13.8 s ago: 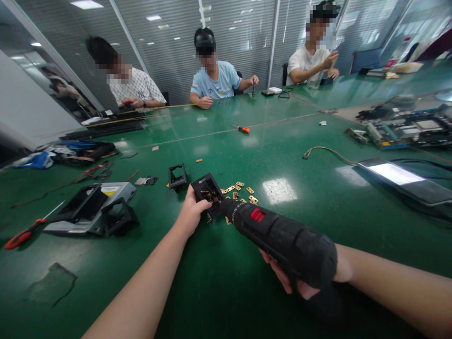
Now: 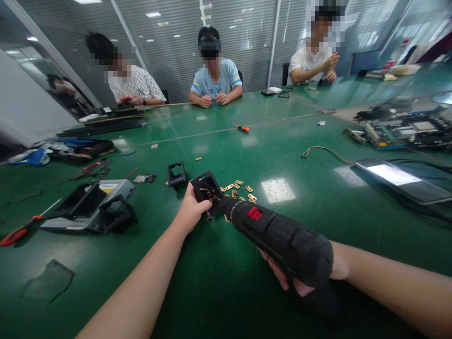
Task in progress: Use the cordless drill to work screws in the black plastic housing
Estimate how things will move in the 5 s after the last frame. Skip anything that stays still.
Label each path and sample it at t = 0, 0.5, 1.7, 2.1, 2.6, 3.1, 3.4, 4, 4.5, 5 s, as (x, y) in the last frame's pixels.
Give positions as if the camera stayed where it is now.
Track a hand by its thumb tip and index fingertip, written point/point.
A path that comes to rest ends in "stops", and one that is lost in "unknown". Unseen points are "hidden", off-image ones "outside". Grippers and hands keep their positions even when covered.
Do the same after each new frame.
black cordless drill: (280, 239) (278, 240) (279, 239) (279, 238) (279, 239) (279, 239) (277, 240) (277, 239) (267, 247) (272, 228)
right hand: (293, 304)/(267, 268) (301, 317)/(267, 268) (300, 315)/(271, 271) (301, 311)/(266, 272) (296, 313)/(267, 270) (297, 311)/(269, 269) (299, 315)/(265, 268) (297, 314)/(264, 267) (275, 298)/(249, 210) (258, 264)/(245, 215)

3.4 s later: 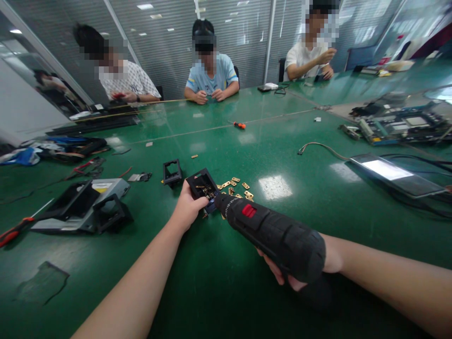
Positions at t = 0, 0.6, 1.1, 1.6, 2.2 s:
black cordless drill: (273, 236) (273, 236) (263, 243) (268, 225) (276, 218)
right hand: (294, 309)/(261, 264) (292, 308)/(260, 263) (271, 293)/(245, 208) (253, 261)/(241, 212) (264, 252)/(243, 220)

